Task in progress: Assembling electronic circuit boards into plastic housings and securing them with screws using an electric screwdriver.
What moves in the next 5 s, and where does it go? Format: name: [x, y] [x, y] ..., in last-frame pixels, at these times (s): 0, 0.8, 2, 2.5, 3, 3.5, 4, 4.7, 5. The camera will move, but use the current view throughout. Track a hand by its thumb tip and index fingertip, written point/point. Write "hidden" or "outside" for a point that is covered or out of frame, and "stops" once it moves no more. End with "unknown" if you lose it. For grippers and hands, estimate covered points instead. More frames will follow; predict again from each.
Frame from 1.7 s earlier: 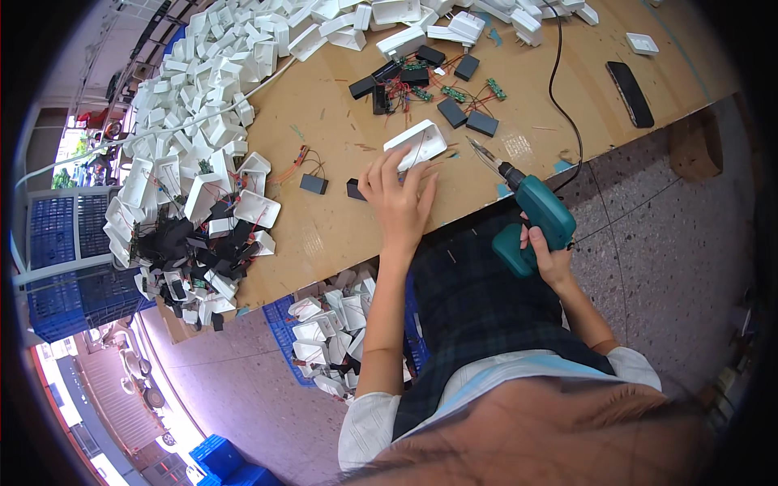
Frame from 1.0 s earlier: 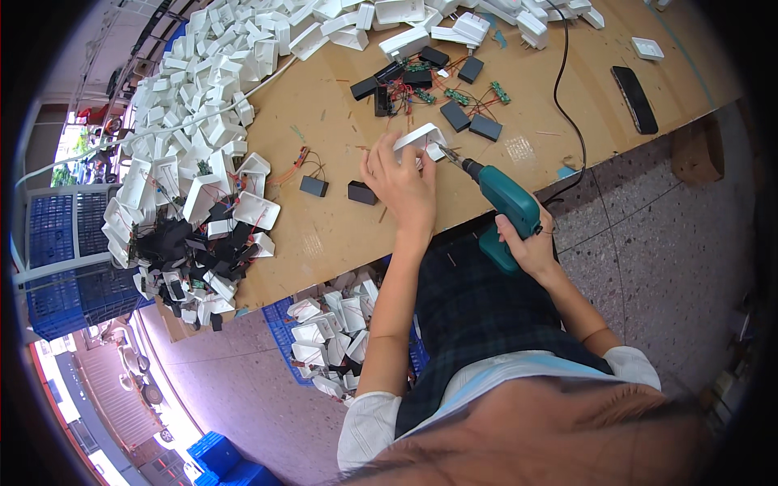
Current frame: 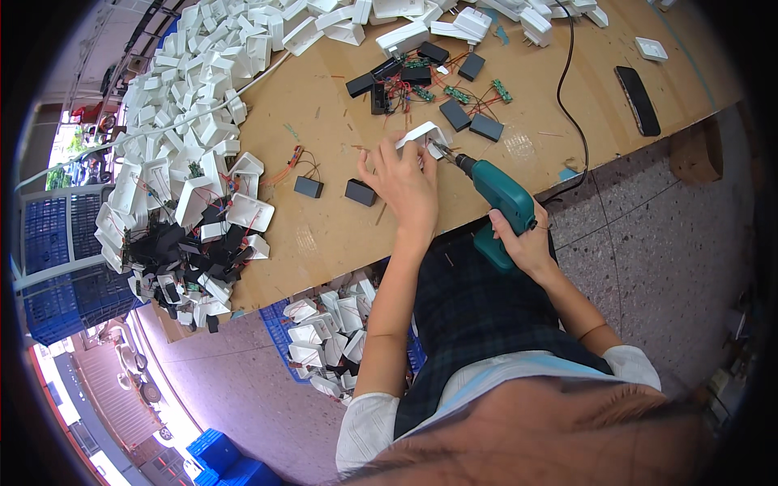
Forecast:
teal soldering gun: [502, 197] [500, 198] [521, 205] [562, 212] [571, 206] [562, 201] [570, 199] [570, 205] [565, 209]
white plastic housing: [423, 141] [422, 140] [424, 140] [423, 138] [352, 147] [305, 139] [260, 134] stops
black battery with wired circuit board: [360, 192] [360, 191] [361, 192] [360, 190] [301, 170] [263, 159] [268, 159] [278, 159] [278, 159]
white plastic housing: hidden hidden hidden hidden hidden hidden hidden [368, 149] [395, 161]
left hand: [426, 154]/[418, 154] [426, 153]/[420, 153] [423, 152]/[418, 150] [426, 150]/[416, 145] [359, 171]/[322, 148] [223, 131]/[216, 126] [300, 65]/[289, 43] [363, 157]/[338, 127] [401, 156]/[362, 150]
right hand: [488, 214]/[495, 200] [488, 214]/[493, 201] [506, 219]/[504, 209] [549, 226]/[538, 208] [555, 220]/[547, 205] [550, 216]/[538, 201] [558, 213]/[548, 198] [557, 218]/[544, 201] [552, 226]/[539, 208]

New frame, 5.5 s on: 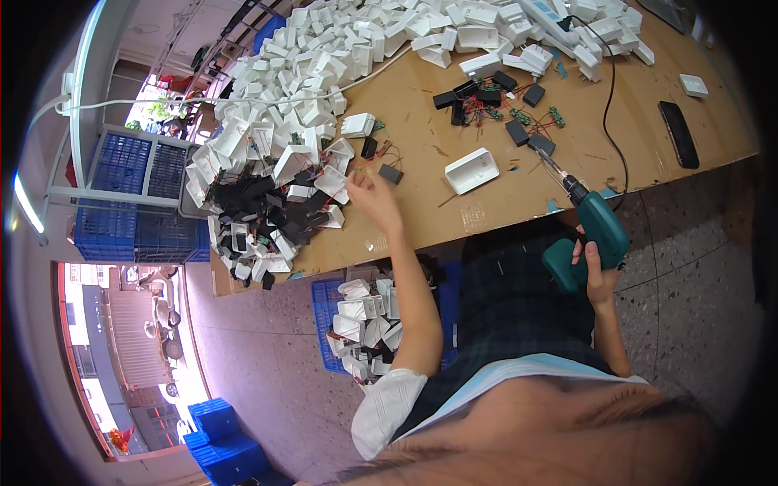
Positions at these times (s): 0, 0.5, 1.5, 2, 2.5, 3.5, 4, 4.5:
teal soldering gun: [601, 228] [596, 229] [564, 234] [552, 219] [547, 218] [543, 218] stops
black battery with wired circuit board: [390, 174] [386, 175] [431, 213] stops
left hand: [372, 167]/[355, 171] [335, 162]/[335, 164] [483, 189]/[479, 187] [478, 179]/[472, 179] stops
right hand: [586, 240]/[580, 224] [584, 242]/[576, 224] [553, 245]/[556, 223] [538, 235]/[543, 223] [533, 233]/[540, 221] stops

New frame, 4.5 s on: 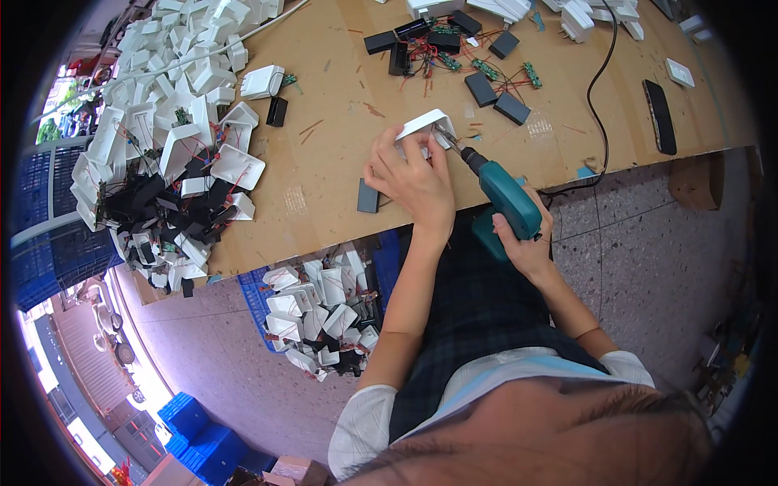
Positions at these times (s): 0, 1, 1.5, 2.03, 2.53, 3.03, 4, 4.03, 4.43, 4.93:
teal soldering gun: [508, 199] [569, 223] [570, 225] [546, 224] [531, 215] [516, 203] [512, 199] stops
right hand: [491, 214]/[501, 201] [547, 234]/[548, 218] [555, 238]/[550, 217] [528, 238]/[529, 219] [515, 229]/[520, 204] [500, 217]/[510, 192] [496, 215]/[506, 189] stops

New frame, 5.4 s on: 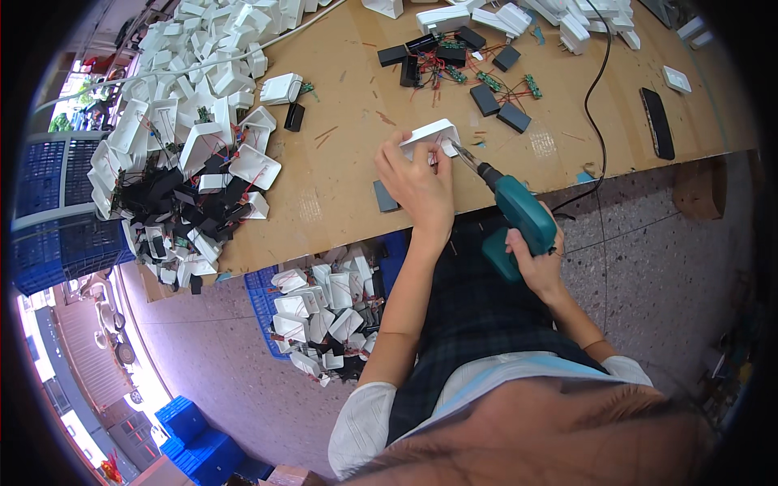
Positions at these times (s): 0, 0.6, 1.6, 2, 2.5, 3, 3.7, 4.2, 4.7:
teal soldering gun: [524, 214] [548, 224] [587, 190] [589, 195] [612, 204] [630, 202] [609, 204] [607, 200] [603, 205]
white plastic housing: [430, 139] [430, 139] [137, 167] [158, 124] [175, 142] stops
white plastic housing: hidden hidden hidden hidden hidden [416, 78] [460, 129] stops
black battery with wired circuit board: hidden hidden hidden hidden hidden hidden hidden [392, 54] [361, 65]
black battery with wired circuit board: hidden hidden hidden hidden hidden hidden [381, 59] [355, 56] [332, 103]
left hand: [436, 153]/[432, 153] [433, 150]/[429, 151] [169, 150]/[138, 157] [184, 122]/[155, 106] [278, 21]/[247, 6] [404, 94]/[402, 48] [442, 36]/[435, 29] [336, 35]/[337, 36] [287, 47]/[288, 51]
right hand: [508, 229]/[514, 214] [530, 240]/[535, 223] [573, 204]/[566, 190] [575, 205]/[567, 193] [600, 210]/[589, 196] [618, 207]/[606, 193] [599, 211]/[587, 194] [592, 208]/[586, 194] [588, 213]/[580, 198]

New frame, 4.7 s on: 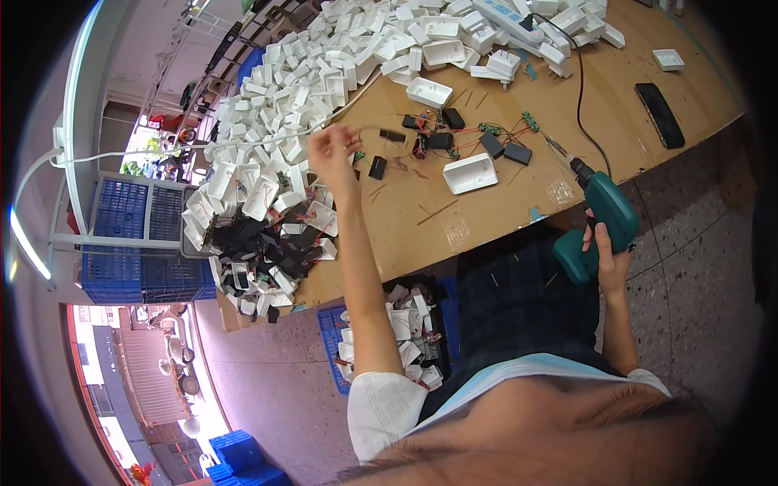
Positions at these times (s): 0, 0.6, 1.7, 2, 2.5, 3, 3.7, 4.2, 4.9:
teal soldering gun: [610, 211] [563, 220] [558, 235] [575, 244] [545, 231] [544, 227] [543, 227] [543, 227] [536, 230]
black battery with wired circuit board: [391, 135] [417, 220] [434, 225] stops
left hand: [334, 128]/[336, 130] [477, 224]/[477, 217] [493, 224]/[489, 219] [475, 179]/[470, 178] [478, 176]/[473, 177] stops
right hand: [596, 222]/[589, 211] [534, 233]/[532, 225] [531, 242]/[547, 224] [550, 262]/[561, 231] [533, 244]/[537, 228] [534, 238]/[535, 228] [533, 239]/[536, 229] [532, 241]/[537, 228] [526, 241]/[534, 231]

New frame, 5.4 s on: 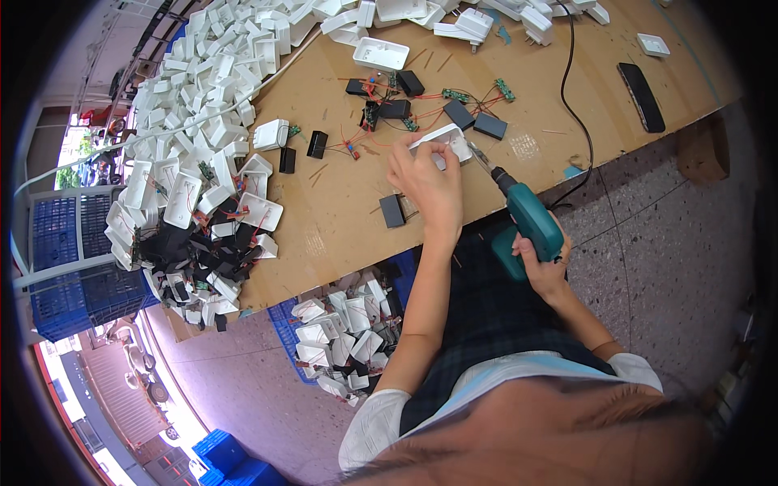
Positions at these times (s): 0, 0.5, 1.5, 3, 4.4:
teal soldering gun: [534, 221] [549, 226] [556, 227] [552, 228] [534, 227]
left hand: [446, 151]/[439, 151] [454, 161]/[437, 154] [466, 182]/[446, 161] [474, 184]/[467, 173] [455, 160]/[447, 164]
right hand: [516, 237]/[523, 222] [530, 240]/[533, 224] [537, 241]/[541, 220] [533, 243]/[537, 225] [521, 243]/[524, 229]

